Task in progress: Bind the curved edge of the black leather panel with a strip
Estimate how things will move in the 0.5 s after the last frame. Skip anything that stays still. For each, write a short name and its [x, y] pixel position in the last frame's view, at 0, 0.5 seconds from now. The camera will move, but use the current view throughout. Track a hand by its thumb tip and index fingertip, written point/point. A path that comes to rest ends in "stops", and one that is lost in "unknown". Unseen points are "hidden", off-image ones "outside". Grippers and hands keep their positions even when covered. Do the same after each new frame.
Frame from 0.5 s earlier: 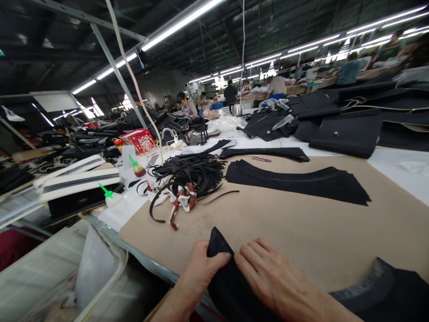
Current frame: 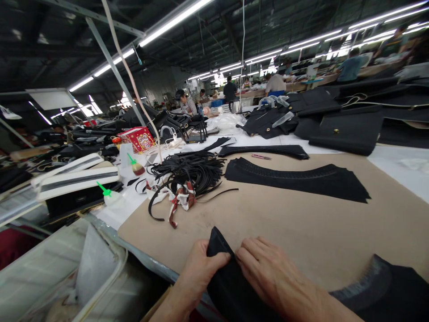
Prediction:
right hand: [245, 261]/[239, 269] [243, 247]/[243, 260]

